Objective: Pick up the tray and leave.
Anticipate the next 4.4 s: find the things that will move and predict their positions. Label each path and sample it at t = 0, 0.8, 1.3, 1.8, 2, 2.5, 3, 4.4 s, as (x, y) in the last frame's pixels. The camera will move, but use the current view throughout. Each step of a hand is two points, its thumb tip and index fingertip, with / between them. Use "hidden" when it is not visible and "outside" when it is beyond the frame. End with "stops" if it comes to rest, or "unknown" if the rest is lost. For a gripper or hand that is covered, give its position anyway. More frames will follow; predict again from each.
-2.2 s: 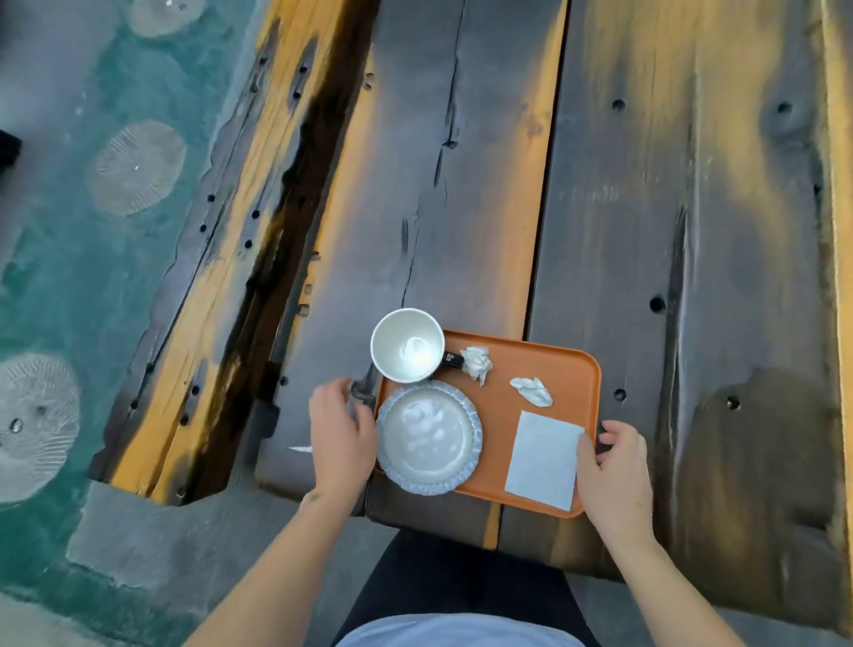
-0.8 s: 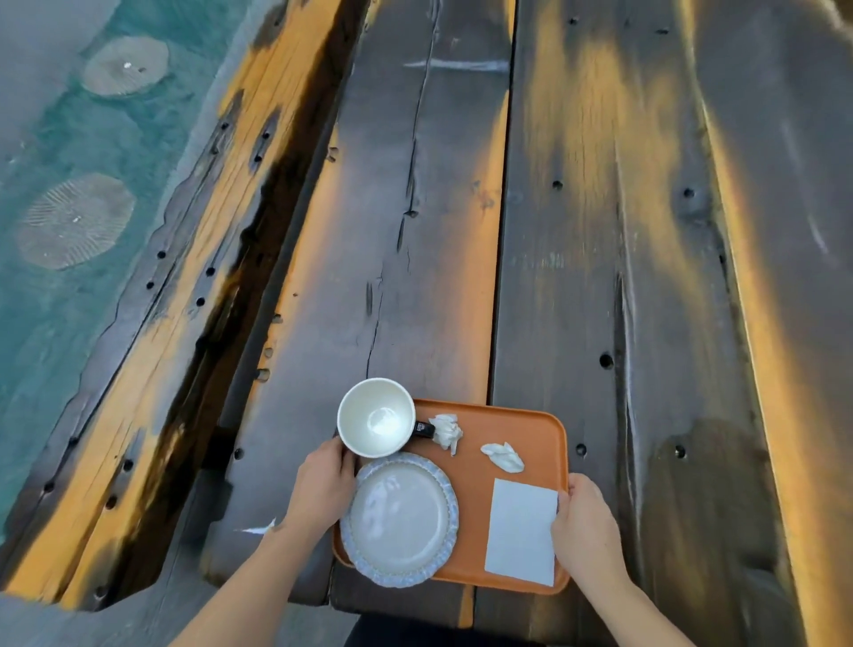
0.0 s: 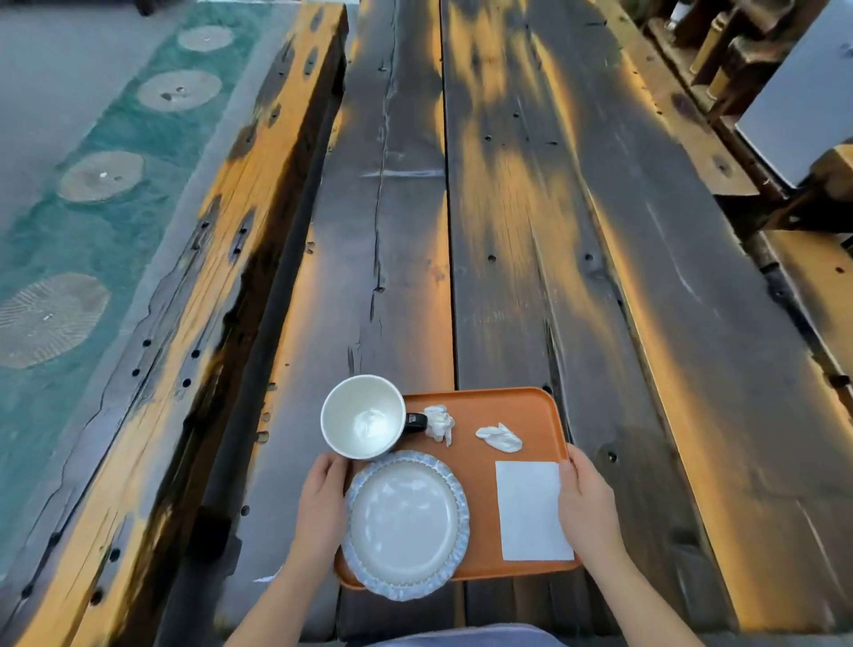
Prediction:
orange tray with cup, plate and napkins: (453, 486) (446, 487) (451, 523) outside outside outside hidden outside
left hand: (345, 451)/(363, 457) (302, 455)/(295, 433) (291, 549)/(267, 525) outside outside unknown
right hand: (552, 453)/(547, 451) (573, 435)/(565, 438) (575, 413)/(560, 414) (436, 526)/(423, 538) outside/(355, 635) outside outside outside

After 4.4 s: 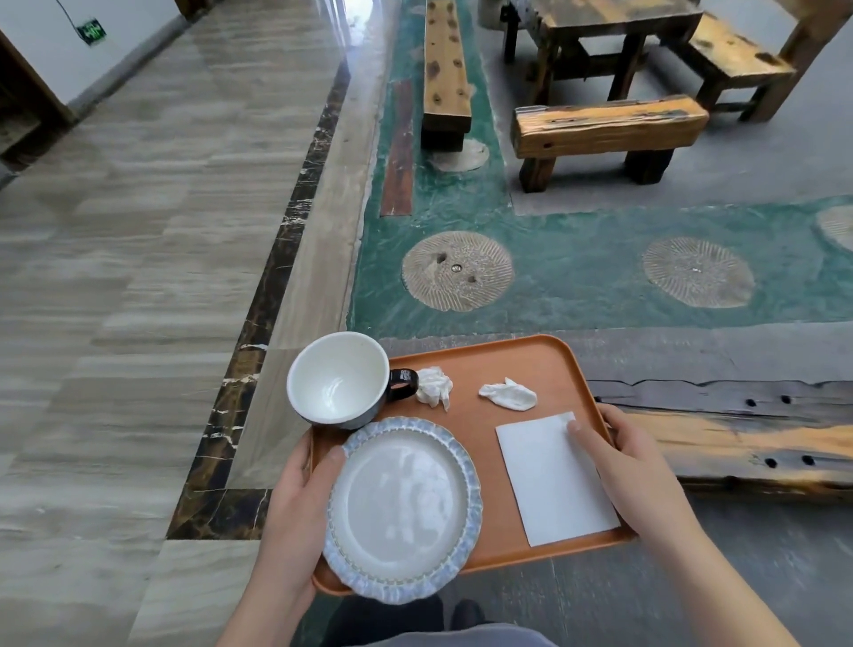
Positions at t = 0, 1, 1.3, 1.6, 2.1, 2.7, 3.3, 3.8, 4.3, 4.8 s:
orange tray with cup, plate and napkins: (464, 459) (397, 175) (426, 137) (454, 87) (458, 52) (449, 13) outside outside outside outside
left hand: (350, 442)/(338, 411) (332, 171)/(331, 156) (369, 126)/(368, 120) (398, 79)/(402, 79) (421, 42)/(418, 42) (417, 1)/(413, 6) outside outside outside outside
right hand: (571, 417)/(565, 412) (460, 168)/(454, 158) (480, 133)/(474, 131) (500, 77)/(496, 88) (500, 49)/(496, 49) (486, 11)/(483, 11) outside outside outside outside

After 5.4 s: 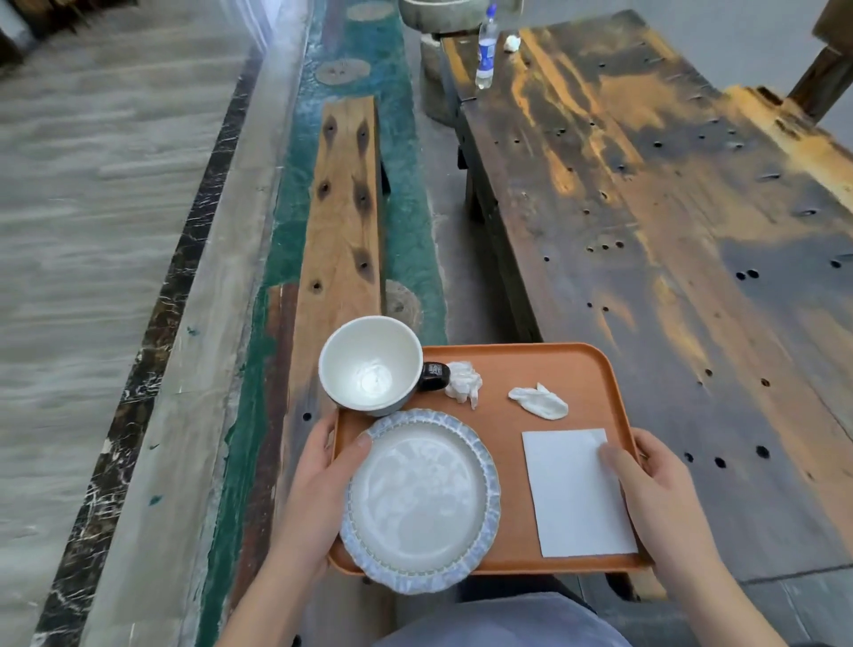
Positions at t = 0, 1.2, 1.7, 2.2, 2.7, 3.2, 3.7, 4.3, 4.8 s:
orange tray with cup, plate and napkins: (486, 456) (498, 162) (553, 118) (589, 111) (589, 90) (545, 138) (538, 173) (568, 183) (575, 184)
left hand: (372, 434)/(349, 398) (450, 109)/(450, 110) (516, 68)/(518, 68) (568, 73)/(576, 66) (593, 38)/(600, 48) (548, 90)/(558, 94) (543, 125)/(543, 137) (554, 141)/(559, 146) (560, 143)/(565, 145)
right hand: (605, 443)/(592, 434) (573, 177)/(568, 172) (613, 132)/(610, 127) (635, 117)/(641, 117) (620, 105)/(616, 107) (567, 166)/(562, 166) (560, 202)/(549, 201) (591, 201)/(595, 206) (597, 204)/(602, 209)

